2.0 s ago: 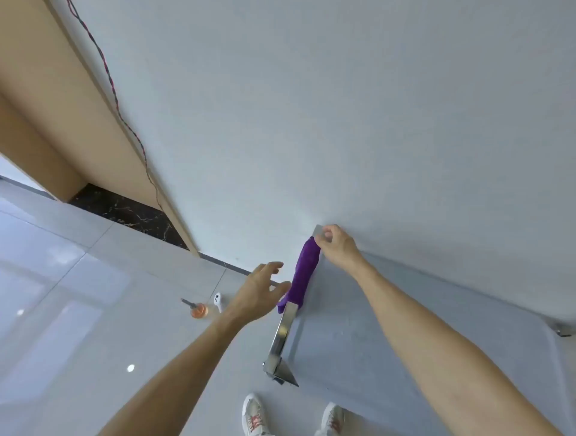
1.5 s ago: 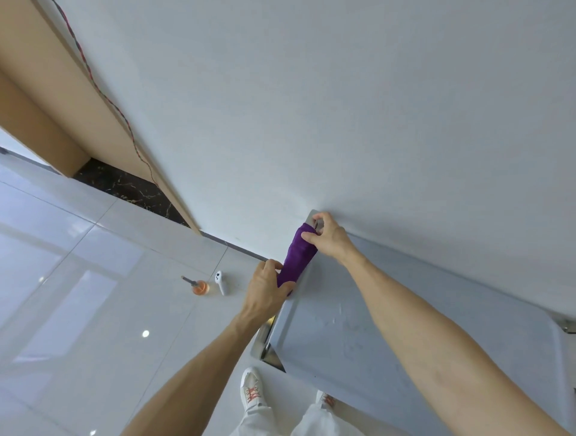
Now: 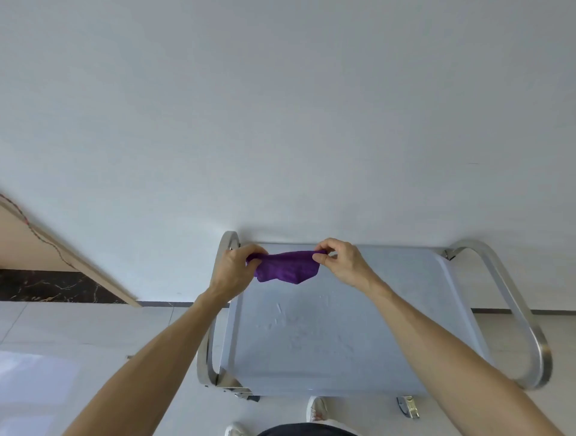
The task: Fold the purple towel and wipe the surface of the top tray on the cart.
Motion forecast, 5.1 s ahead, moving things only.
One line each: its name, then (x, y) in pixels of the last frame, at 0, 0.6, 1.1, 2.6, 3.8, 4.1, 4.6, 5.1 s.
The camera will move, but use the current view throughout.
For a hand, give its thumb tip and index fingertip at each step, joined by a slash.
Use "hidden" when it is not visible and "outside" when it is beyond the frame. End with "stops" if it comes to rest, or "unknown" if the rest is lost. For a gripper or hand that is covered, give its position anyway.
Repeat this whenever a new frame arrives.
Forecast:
purple towel: (287, 267) (284, 346) (285, 330) (285, 347) (272, 305) (281, 310) (301, 292) (275, 266)
left hand: (254, 260)/(266, 258) (254, 370)/(265, 369) (259, 331)/(264, 331) (302, 347)/(300, 325) (288, 298)/(279, 281) (291, 311)/(291, 292) (316, 289)/(311, 271) (287, 260)/(279, 245)
right hand: (315, 257)/(314, 256) (314, 369)/(312, 364) (319, 333)/(317, 336) (327, 336)/(328, 315) stops

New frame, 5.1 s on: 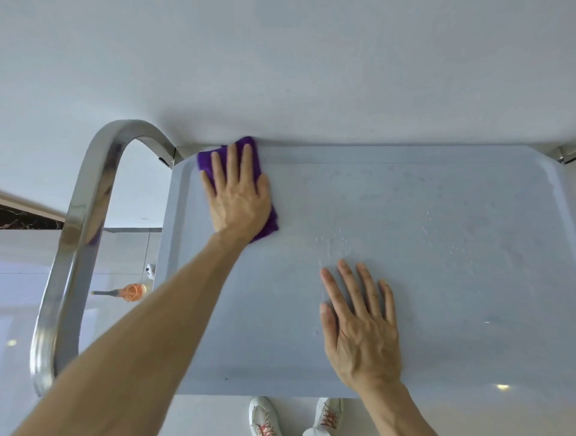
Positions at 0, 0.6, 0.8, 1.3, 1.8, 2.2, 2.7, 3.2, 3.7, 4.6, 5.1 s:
purple towel: (239, 189) (338, 204) (338, 204) (338, 204) (344, 195) (393, 184) (406, 212) (343, 279) (334, 259) (344, 341) (432, 286)
left hand: (261, 177)/(245, 149) (277, 220)/(274, 196) (278, 229)/(274, 202) stops
right hand: (330, 304)/(330, 270) (329, 304)/(330, 270) (329, 305)/(329, 272) (333, 291)/(337, 270) (323, 191)/(341, 164) (365, 171)/(393, 154) (392, 199)/(399, 175) (329, 274)/(326, 241) (314, 252)/(325, 219) (331, 345)/(328, 306) (412, 278)/(426, 244)

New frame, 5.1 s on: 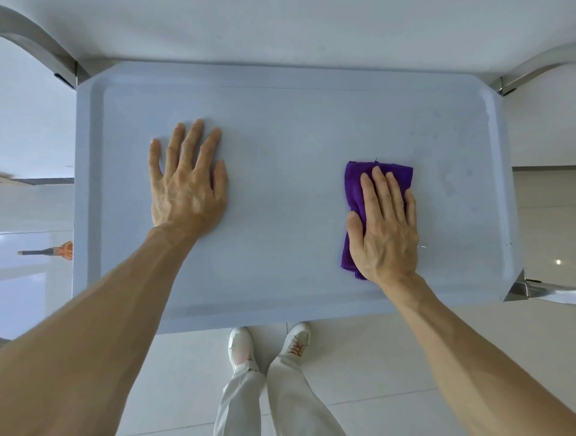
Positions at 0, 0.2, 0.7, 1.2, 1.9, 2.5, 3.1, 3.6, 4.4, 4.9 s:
purple towel: (376, 218) (376, 218) (374, 220) (434, 231) (474, 250) (482, 256) (416, 229) (416, 232) (386, 210) (361, 125)
left hand: (215, 162)/(210, 131) (213, 162)/(208, 134) (322, 228)/(326, 196) (321, 225)/(325, 192) (323, 223)/(325, 191) (320, 223)/(324, 191) (323, 222)/(322, 191) (333, 179)/(335, 146) stops
right hand: (358, 211)/(372, 177) (358, 211)/(372, 176) (359, 211)/(373, 179) (424, 225)/(429, 193) (463, 243)/(474, 213) (473, 251)/(479, 219) (404, 223)/(417, 189) (403, 222)/(416, 188) (379, 205)/(377, 171) (355, 119)/(355, 85)

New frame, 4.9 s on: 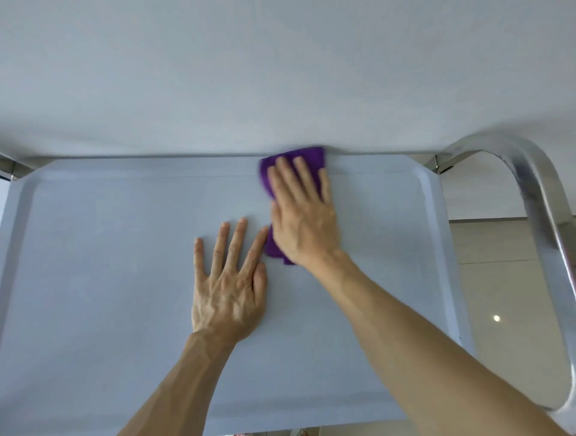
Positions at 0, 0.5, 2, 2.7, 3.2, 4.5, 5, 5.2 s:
purple towel: (293, 204) (376, 220) (448, 321) (419, 259) (407, 211) outside (541, 219) (568, 272)
left hand: (255, 264)/(258, 229) (256, 264)/(258, 228) (339, 286)/(339, 248) (338, 282)/(338, 244) (337, 281)/(337, 245) (400, 355)/(398, 297) (393, 356)/(405, 293) (394, 356)/(406, 293)
right hand: (278, 202)/(279, 170) (361, 214)/(369, 185) (434, 311)/(450, 278) (402, 251)/(413, 218) (390, 204)/(404, 174) (573, 359)/outside (539, 218)/(544, 165) (560, 274)/(575, 221)

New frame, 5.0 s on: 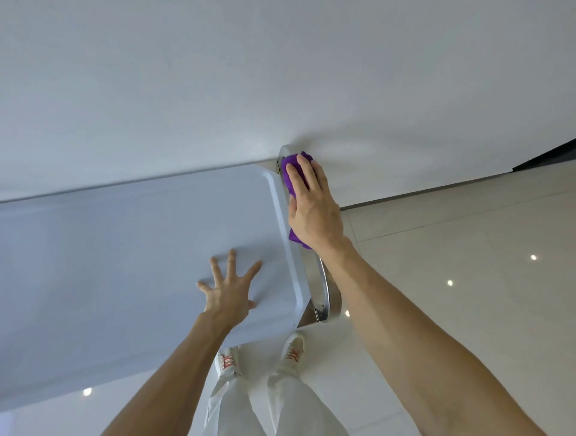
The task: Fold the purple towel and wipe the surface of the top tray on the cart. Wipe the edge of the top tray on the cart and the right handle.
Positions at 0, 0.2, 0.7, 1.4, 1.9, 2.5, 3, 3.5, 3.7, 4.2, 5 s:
purple towel: (299, 196) (308, 223) (329, 291) (298, 190) (289, 172) (303, 201) (321, 296) (271, 394) outside outside outside
left hand: (253, 301)/(257, 258) (254, 301)/(258, 258) (254, 300)/(258, 257) (254, 300)/(257, 256) (253, 300)/(256, 258) (254, 301)/(259, 258) (231, 297)/(233, 279) (158, 429)/(157, 411) outside outside outside
right hand: (297, 196)/(292, 165) (306, 225)/(304, 195) (317, 300)/(330, 277) (298, 196)/(292, 159) (282, 159)/(277, 146) (302, 207)/(294, 174) (323, 289)/(318, 260) (268, 370)/(247, 343) (204, 418)/(176, 393) outside outside

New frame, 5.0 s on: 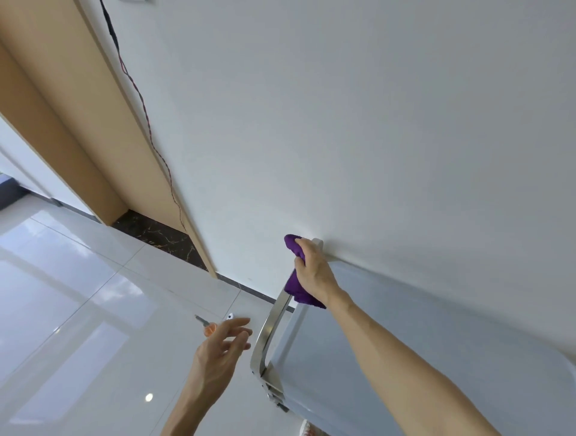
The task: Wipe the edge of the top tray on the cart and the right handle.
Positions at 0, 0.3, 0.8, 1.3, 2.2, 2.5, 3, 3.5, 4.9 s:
purple towel: (301, 272) (300, 276) (303, 279) (310, 269) (306, 274) (311, 265) (289, 303) (280, 319) (242, 390)
left hand: (242, 336)/(250, 325) (249, 303)/(257, 296) (306, 280)/(307, 257) (323, 271)/(314, 245) (307, 282)/(310, 258) (313, 268)/(317, 240) (292, 309)/(295, 279) (282, 324)/(286, 296) (244, 391)/(232, 381)
right hand: (300, 257)/(297, 241) (294, 263)/(292, 252) (322, 279)/(315, 253) (338, 354)/(342, 320) (339, 373)/(337, 327) (337, 371)/(337, 326) (335, 369)/(335, 327) (325, 390)/(328, 365) (326, 400)/(327, 409)

